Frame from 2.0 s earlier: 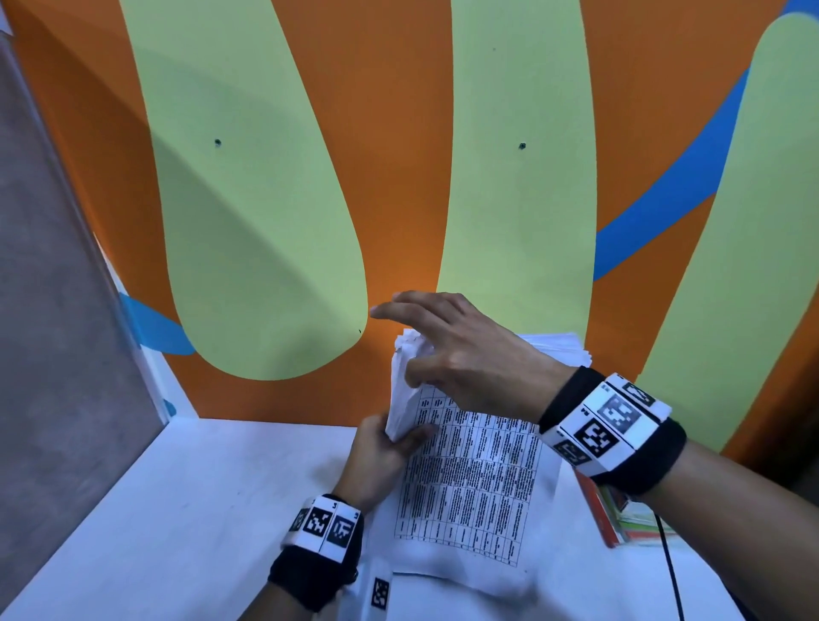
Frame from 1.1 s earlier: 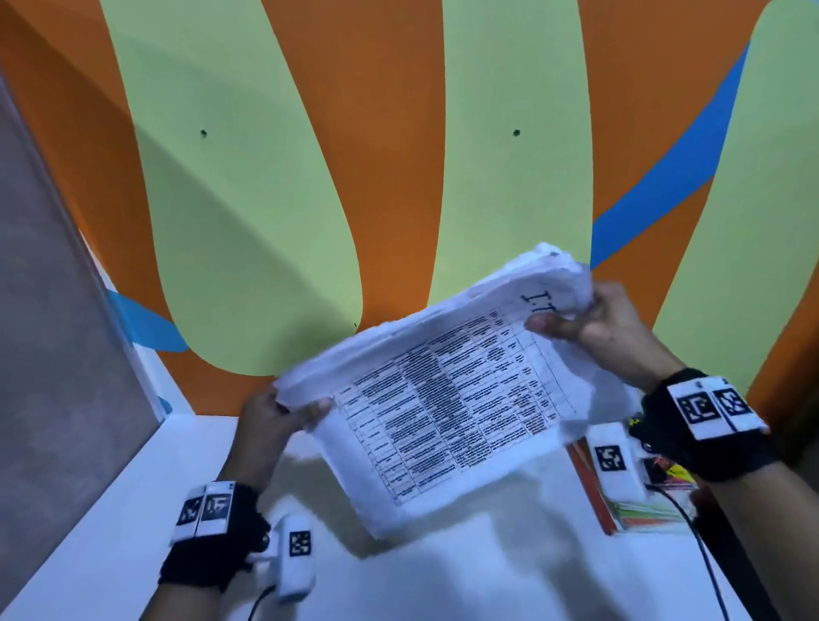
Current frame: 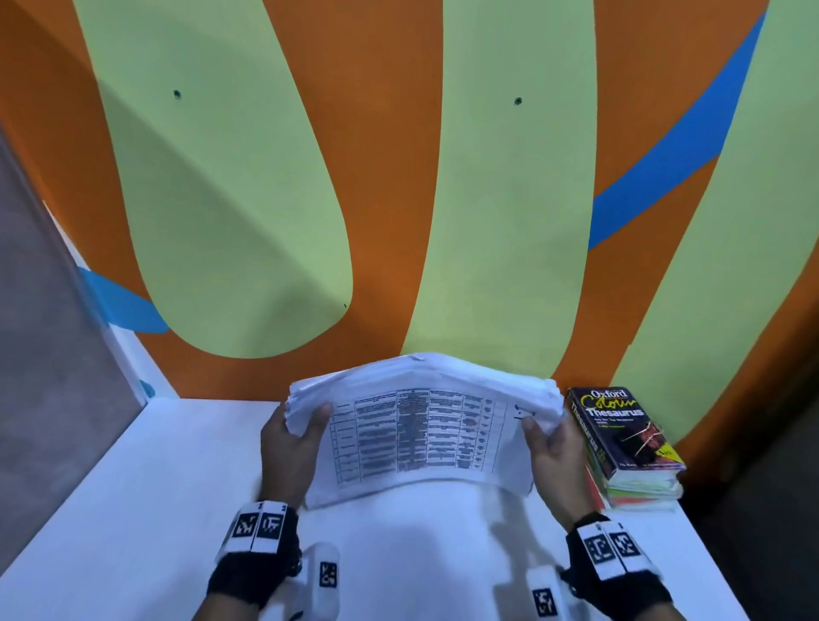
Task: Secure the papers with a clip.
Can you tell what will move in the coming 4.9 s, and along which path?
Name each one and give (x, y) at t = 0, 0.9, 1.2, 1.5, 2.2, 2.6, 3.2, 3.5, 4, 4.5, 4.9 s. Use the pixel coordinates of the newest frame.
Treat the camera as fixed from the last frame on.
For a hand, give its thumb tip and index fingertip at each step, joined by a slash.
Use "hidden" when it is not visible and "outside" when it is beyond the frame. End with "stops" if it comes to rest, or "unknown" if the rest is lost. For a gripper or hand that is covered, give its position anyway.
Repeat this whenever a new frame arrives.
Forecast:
stack of printed papers: (420, 425) (419, 437) (411, 428) (413, 441) (441, 426) (447, 429) (447, 405) (449, 409) (455, 409) (456, 403) (461, 401)
black binder clip: (641, 448) (641, 448) (641, 448) (641, 448) (641, 448) (641, 448) (641, 448) (641, 448) (641, 448) (636, 446) (632, 340)
left hand: (333, 404)/(322, 398) (326, 420)/(313, 395) (333, 422)/(309, 397) (327, 423)/(309, 398) (434, 364)/(418, 320) (405, 336)/(409, 324) (409, 356)/(399, 360) (406, 362)/(388, 394) (402, 331)/(403, 353) (399, 336)/(409, 341) (411, 339)/(417, 344)
right hand: (521, 419)/(529, 398) (517, 438)/(519, 411) (508, 448)/(514, 424) (516, 450)/(519, 435) (503, 336)/(490, 331) (512, 346)/(526, 317) (508, 395)/(515, 378) (515, 400)/(523, 380) (524, 400)/(532, 393) (650, 421)/(654, 434) (658, 329)/(661, 318)

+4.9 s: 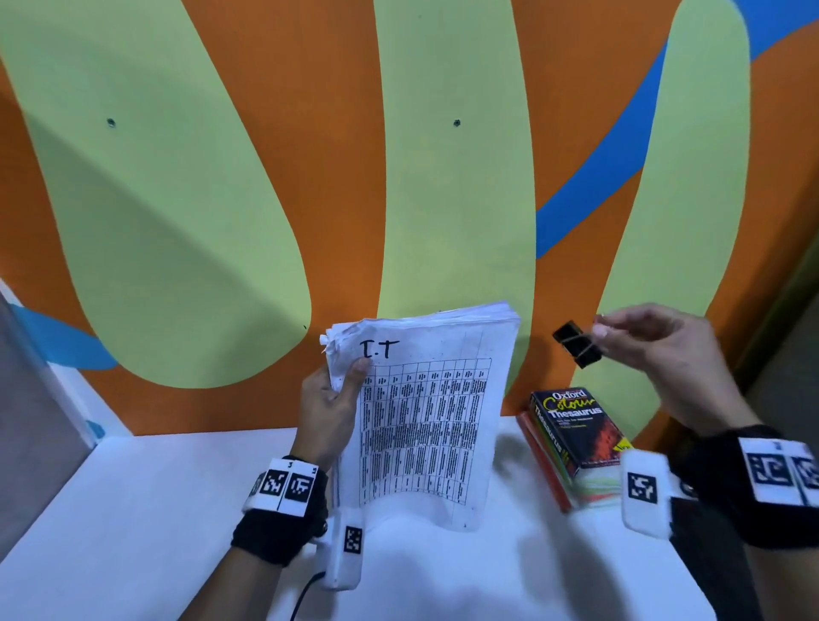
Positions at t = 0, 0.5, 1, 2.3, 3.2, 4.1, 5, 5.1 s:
stack of printed papers: (422, 416) (424, 430) (417, 434) (427, 442) (430, 442) (375, 396) (366, 453) (363, 462)
black binder clip: (577, 344) (423, 320) (428, 335) (369, 339) (382, 334) (282, 300) (297, 339) (299, 333)
left hand: (369, 358)/(377, 363) (379, 365)/(383, 344) (388, 379)/(395, 364) (383, 368)/(387, 390) (379, 370)/(393, 386) (303, 336)/(304, 319) (296, 495)/(304, 453) (288, 502)/(292, 461)
right hand: (599, 333)/(602, 322) (439, 319)/(438, 316) (441, 331)/(437, 334) (373, 317)/(361, 301) (370, 363)/(379, 343) (443, 351)/(444, 320) (400, 496)/(429, 469) (401, 494)/(437, 472)

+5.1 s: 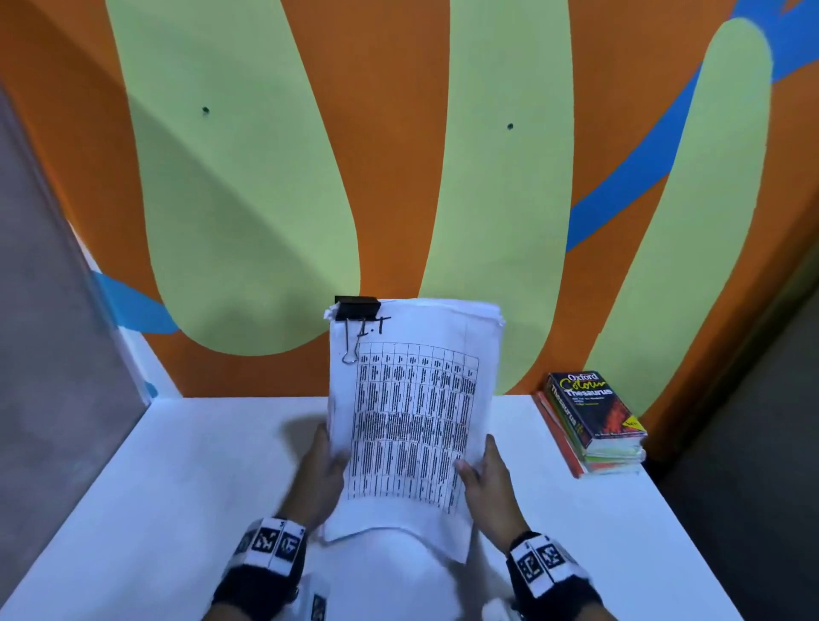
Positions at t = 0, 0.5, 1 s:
stack of printed papers: (412, 423) (389, 498) (387, 504)
black binder clip: (357, 309) (342, 405) (339, 408)
left hand: (346, 454)/(352, 418) (334, 513)/(320, 494) (346, 617)/(309, 537)
right hand: (448, 449)/(473, 436) (445, 509)/(455, 483) outside/(428, 579)

